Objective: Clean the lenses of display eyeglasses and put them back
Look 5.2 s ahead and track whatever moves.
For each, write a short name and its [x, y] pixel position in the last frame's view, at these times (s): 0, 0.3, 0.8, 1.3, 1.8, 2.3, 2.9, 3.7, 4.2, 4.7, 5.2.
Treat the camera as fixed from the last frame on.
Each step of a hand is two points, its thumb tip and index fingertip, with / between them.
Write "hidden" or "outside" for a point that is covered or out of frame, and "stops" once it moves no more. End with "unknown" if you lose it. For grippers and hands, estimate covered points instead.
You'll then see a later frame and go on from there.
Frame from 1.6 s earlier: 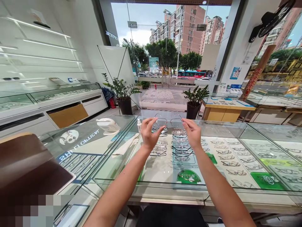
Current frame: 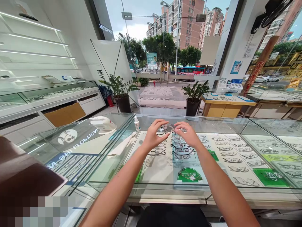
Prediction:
thin metal-framed eyeglasses: [169, 128] [170, 129] [168, 124] [161, 123] [160, 129] stops
black round-framed eyeglasses: hidden hidden hidden hidden hidden hidden [154, 127] [173, 127] [169, 127] stops
left hand: [169, 133]/[169, 123] [169, 134]/[170, 124] [172, 130]/[171, 132] [159, 124]/[159, 125] [157, 134]/[158, 136] [156, 133]/[158, 135] [157, 130]/[160, 132] [169, 129]/[170, 128] [168, 127]/[168, 129] stops
right hand: [175, 129]/[175, 133] [174, 131]/[174, 134] [174, 129]/[171, 129] [178, 128]/[184, 137] [181, 125]/[189, 134] [180, 126]/[188, 134] [179, 126]/[187, 134] [173, 129]/[174, 132] [175, 127]/[176, 131] [181, 125]/[180, 123] [176, 128]/[174, 128]

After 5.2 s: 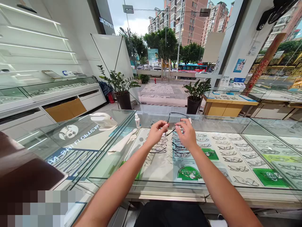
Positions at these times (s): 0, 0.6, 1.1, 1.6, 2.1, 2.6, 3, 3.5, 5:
black round-framed eyeglasses: [170, 124] [165, 120] [172, 126] [174, 128] [177, 128] [178, 126] [175, 128] [171, 131] [176, 126]
small white spray bottle: [137, 120] [137, 120] [137, 120] [137, 120] [136, 121] [141, 119] [150, 121] [163, 131] [140, 120]
left hand: [169, 125]/[168, 126] [164, 121]/[163, 122] [172, 128]/[170, 129] [168, 127]/[170, 127] [140, 120]/[133, 115] [146, 117]/[145, 117] [145, 111]/[152, 124] [166, 124]/[164, 130] [144, 117]/[144, 118]
right hand: [177, 127]/[175, 126] [177, 126]/[177, 128] [169, 132]/[168, 127] [169, 131]/[170, 128] [174, 128]/[173, 130] [174, 127]/[173, 129] [173, 128]/[171, 131] [169, 132]/[167, 136] [174, 127]/[171, 128]

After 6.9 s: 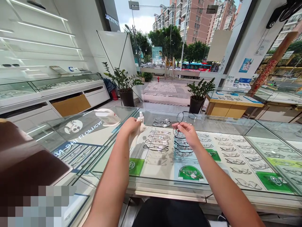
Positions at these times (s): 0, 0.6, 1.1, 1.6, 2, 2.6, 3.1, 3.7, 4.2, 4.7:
beige cleaning cloth: [136, 134] [169, 131] [171, 131] [170, 132] [170, 133] [171, 135] [174, 135] [174, 137] [175, 136] [174, 133]
left hand: [143, 123]/[138, 126] [170, 121]/[169, 124] [171, 122]/[171, 125] [171, 120]/[169, 125] [172, 120]/[170, 126] [176, 125]/[174, 125] [178, 127]/[178, 134] [178, 130]/[181, 126] [179, 130]/[178, 133] [180, 127]/[180, 126]
right hand: [178, 126]/[175, 127] [182, 123]/[178, 124] [181, 123]/[177, 124] [183, 123]/[179, 124] [183, 123]/[179, 123] [180, 124]/[177, 124] [181, 124]/[177, 124] [181, 124]/[176, 123] [180, 124]/[177, 124] [179, 124]/[174, 123]

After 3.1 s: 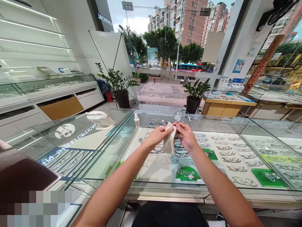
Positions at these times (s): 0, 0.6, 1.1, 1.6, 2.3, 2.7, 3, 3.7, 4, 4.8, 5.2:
black round-framed eyeglasses: [177, 123] [178, 123] [177, 123] [177, 123] [176, 123] [177, 123] [176, 124] [176, 124] [177, 123] [171, 127] [170, 129]
beige cleaning cloth: [169, 137] [169, 139] [170, 138] [169, 136] [167, 136] [168, 134] [168, 137] [167, 138] [168, 136] [163, 133] [162, 134]
left hand: [174, 129]/[174, 135] [174, 131]/[177, 127] [174, 131]/[174, 134] [176, 129]/[176, 127] [175, 128]/[175, 128] [176, 130]/[176, 125] [172, 126]/[174, 126] [174, 128]/[176, 129] [175, 130]/[175, 130] [166, 122]/[167, 127] [168, 122]/[167, 129]
right hand: [177, 125]/[173, 125] [176, 125]/[172, 124] [176, 126]/[173, 125] [174, 126]/[169, 125] [173, 128]/[170, 123] [176, 125]/[171, 124] [174, 126]/[170, 126] [175, 126]/[171, 126] [177, 125]/[175, 124] [170, 132]/[169, 132] [168, 134]/[167, 135]

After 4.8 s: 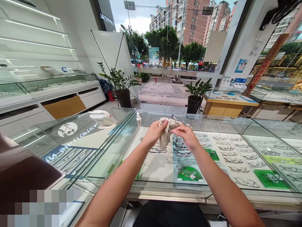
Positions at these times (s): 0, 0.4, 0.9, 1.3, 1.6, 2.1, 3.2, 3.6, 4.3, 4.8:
left hand: [168, 121]/[169, 126] [171, 122]/[169, 128] [175, 129]/[171, 126] [173, 125]/[170, 127] [170, 123]/[172, 121] [173, 125]/[172, 127] [172, 123]/[168, 128] [174, 126]/[169, 129] [173, 124]/[169, 127] [175, 127]/[170, 126]

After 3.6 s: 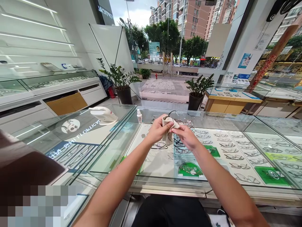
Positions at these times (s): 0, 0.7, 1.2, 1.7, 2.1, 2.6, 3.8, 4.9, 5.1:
black round-framed eyeglasses: [172, 125] [174, 125] [173, 124] [175, 124] [178, 122] [181, 121] [177, 122] [189, 84] [187, 85]
beige cleaning cloth: [169, 129] [168, 129] [167, 129] [167, 128] [162, 125] [134, 131] [107, 143] stops
left hand: [175, 123]/[169, 125] [173, 121]/[169, 124] [175, 123]/[170, 123] [171, 118]/[171, 122] [163, 113]/[162, 116] [144, 116]/[140, 123] [174, 125]/[169, 114] [181, 99]/[175, 80] [181, 95]/[174, 77]
right hand: [172, 130]/[170, 130] [172, 129]/[170, 130] [173, 128]/[172, 128] [175, 126]/[173, 127] [181, 121]/[180, 123] [185, 119]/[184, 122] [185, 125]/[185, 113] [202, 92]/[204, 78] [200, 93]/[203, 78]

